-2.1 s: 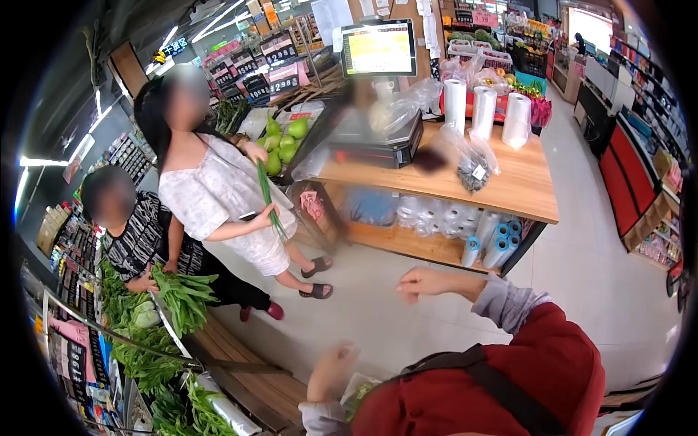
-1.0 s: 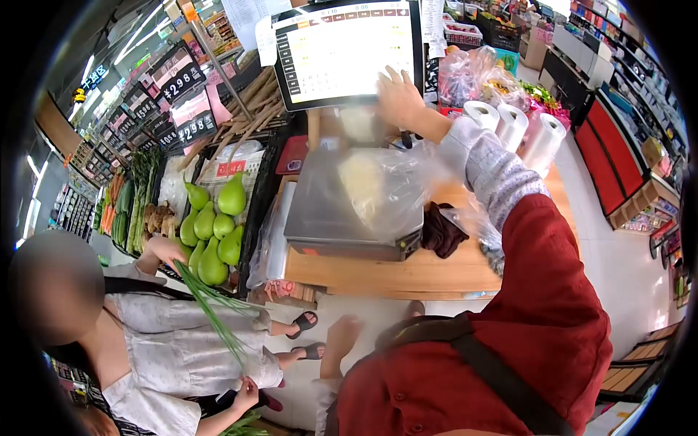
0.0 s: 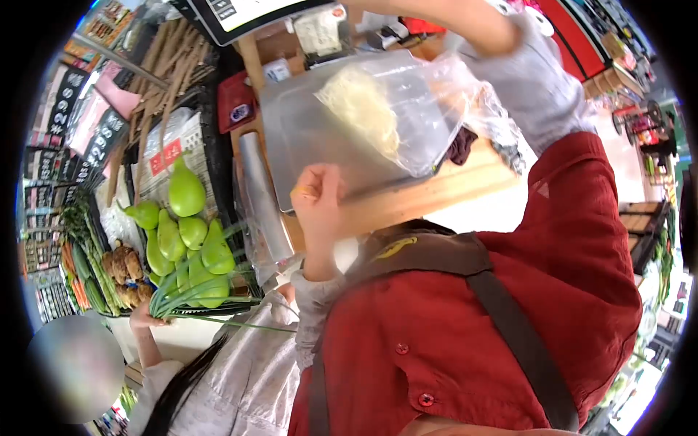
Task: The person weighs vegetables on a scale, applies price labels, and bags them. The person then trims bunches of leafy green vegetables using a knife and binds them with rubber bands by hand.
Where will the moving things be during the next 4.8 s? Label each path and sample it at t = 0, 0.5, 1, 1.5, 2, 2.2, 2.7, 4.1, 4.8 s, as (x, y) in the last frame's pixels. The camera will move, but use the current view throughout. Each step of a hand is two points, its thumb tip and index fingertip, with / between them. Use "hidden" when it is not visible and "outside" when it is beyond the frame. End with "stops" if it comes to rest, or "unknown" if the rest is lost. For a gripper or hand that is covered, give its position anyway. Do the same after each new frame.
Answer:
clear bag of bean sprouts: (382, 109) (382, 109) (396, 97) (401, 132) (356, 226) (273, 297) (243, 377) (215, 314) (224, 227)
bunch of green onions: (196, 292) (196, 292) (196, 292) (196, 292) (196, 292) (196, 292) (230, 166) (349, 143) (349, 143)
white price label: hidden hidden (445, 191) (421, 122) (422, 268) (383, 343) (342, 369) (312, 341) (290, 275)
left hand: (334, 168)/(335, 170) (359, 63)/(346, 54) (392, 63)/(380, 63) (402, 68)/(401, 51) (303, 267)/(262, 201) (278, 421)/(227, 381) outside (245, 403)/(215, 388) (189, 304)/(171, 267)
right hand: outside (461, 177)/(458, 162) (452, 190)/(454, 187) (432, 116)/(436, 100) (459, 129)/(466, 119) (357, 119)/(347, 104) (256, 191)/(251, 172) outside (454, 79)/(459, 94)

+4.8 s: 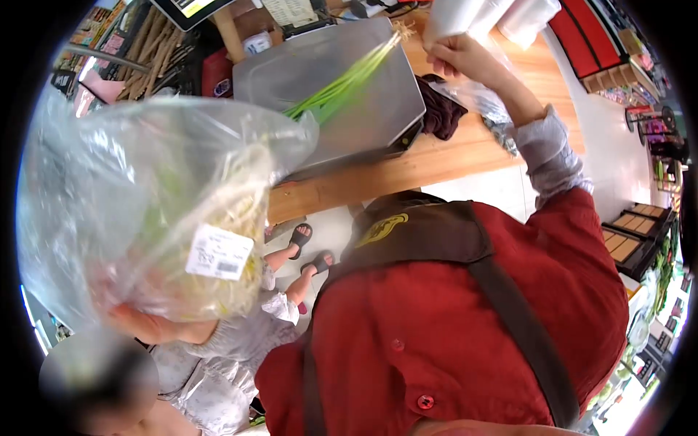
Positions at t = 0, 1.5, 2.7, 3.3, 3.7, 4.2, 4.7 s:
clear bag of bean sprouts: (174, 207) (298, 48) (281, 69) (270, 64) (271, 69) (271, 72) (245, 72)
bunch of green onions: (340, 85) hidden (279, 18) (293, 3) (253, 30) (233, 47) (204, 37)
white price label: (219, 253) (295, 107) (288, 119) (291, 122) (293, 125) stops
left hand: (131, 277)/(121, 246) (243, 19)/outside (113, 54)/(127, 38) (188, 69)/(184, 35) unknown

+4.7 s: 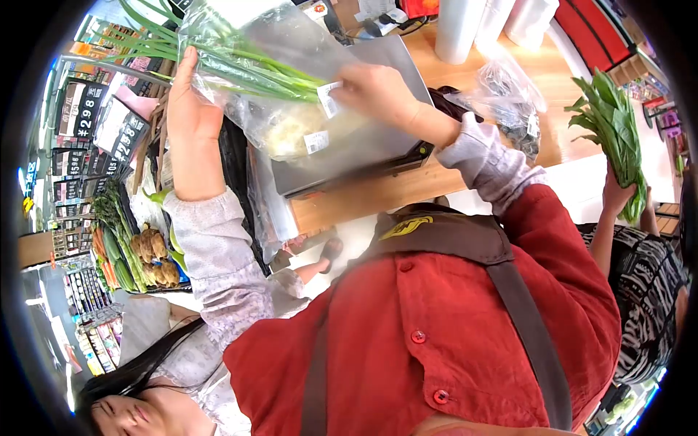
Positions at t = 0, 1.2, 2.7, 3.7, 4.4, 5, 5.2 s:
clear bag of bean sprouts: (273, 93) (226, 374) hidden hidden hidden hidden hidden
bunch of green onions: (234, 63) (194, 380) hidden hidden hidden hidden hidden
clear plastic bag: hidden hidden (218, 223) (280, 168) (285, 146) (294, 185) (432, 226)
long roll of clear bags: (275, 198) (275, 198) (275, 198) (290, 179) (255, 180) (260, 186) (272, 192)
left hand: (190, 51)/(199, 42) (158, 377)/(149, 389) (180, 177)/(186, 174) (279, 146)/(283, 154) (234, 157)/(257, 145) (240, 149)/(257, 156) (263, 146)/(261, 158)
right hand: (340, 99)/(347, 92) (352, 135)/(344, 131) (186, 168)/(176, 150) (270, 73)/(267, 86) (346, 22)/(338, 29) (439, 153)/(442, 172) (627, 212)/(580, 198)

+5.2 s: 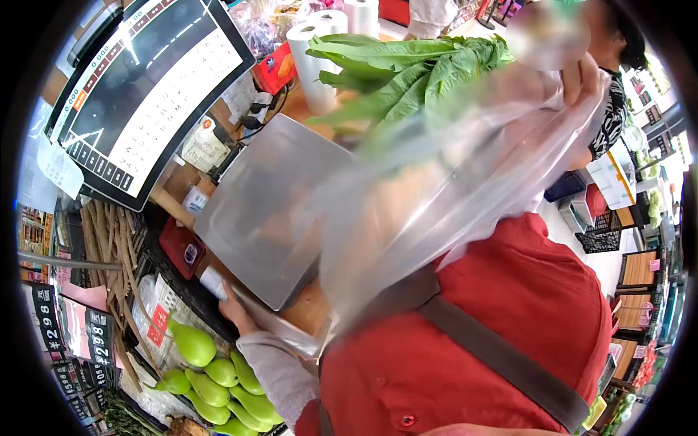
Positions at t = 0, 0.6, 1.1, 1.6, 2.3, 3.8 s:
bunch of long leafy greens: (420, 82) (420, 82) (420, 82) (420, 82) (420, 82) (471, 208)
clear plastic bag: (458, 191) (386, 231) (383, 191) (418, 220) (416, 223) (408, 221)
left hand: (226, 282)/(230, 294) (408, 231)/(390, 221) (493, 205)/(489, 207) (439, 245)/(432, 243) (433, 203)/(436, 209) (423, 217)/(429, 222)
right hand: (541, 84)/(516, 101) (382, 197)/(380, 177) (517, 207)/(512, 188) (485, 178)/(477, 182) (477, 184)/(472, 190) (505, 155)/(495, 154)

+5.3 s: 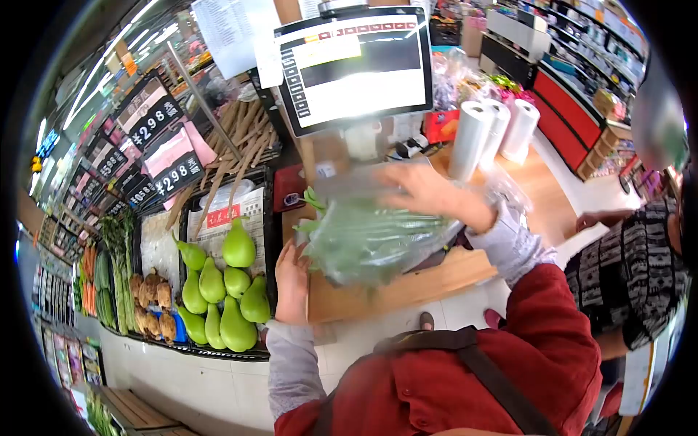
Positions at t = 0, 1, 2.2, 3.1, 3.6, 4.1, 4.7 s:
bunch of long leafy greens: (371, 234) (379, 232) (379, 232) (392, 215) hidden hidden (540, 173)
clear plastic bag: (376, 238) (373, 250) (372, 248) (389, 226) hidden hidden (548, 182)
white price label: hidden hidden (449, 229) (422, 207) hidden hidden hidden

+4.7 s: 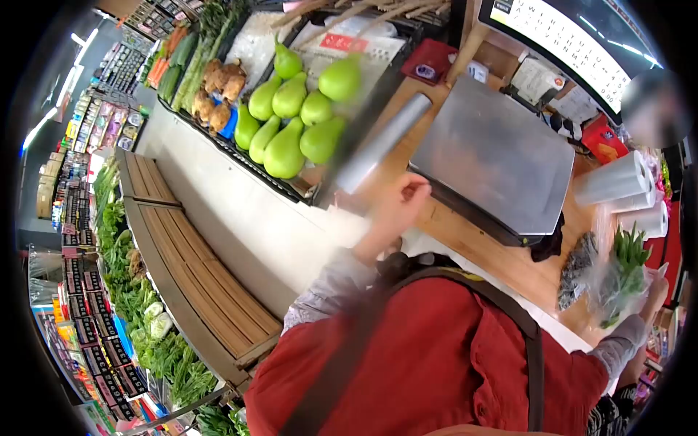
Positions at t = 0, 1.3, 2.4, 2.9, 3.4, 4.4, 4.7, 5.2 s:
bunch of long leafy greens: (624, 272) (617, 386) (617, 386) hidden hidden hidden hidden hidden
clear plastic bag: (619, 286) (615, 394) (615, 394) hidden hidden hidden hidden hidden
left hand: (429, 192)/(428, 187) (434, 241)/(441, 228) (415, 343)/(439, 337) (476, 334)/(490, 333) (480, 409)/(491, 404) outside outside outside
right hand: (662, 265)/(657, 280) (437, 366)/(447, 356) (398, 360)/(403, 359) (454, 338)/(457, 342) (458, 401)/(462, 401) outside outside outside

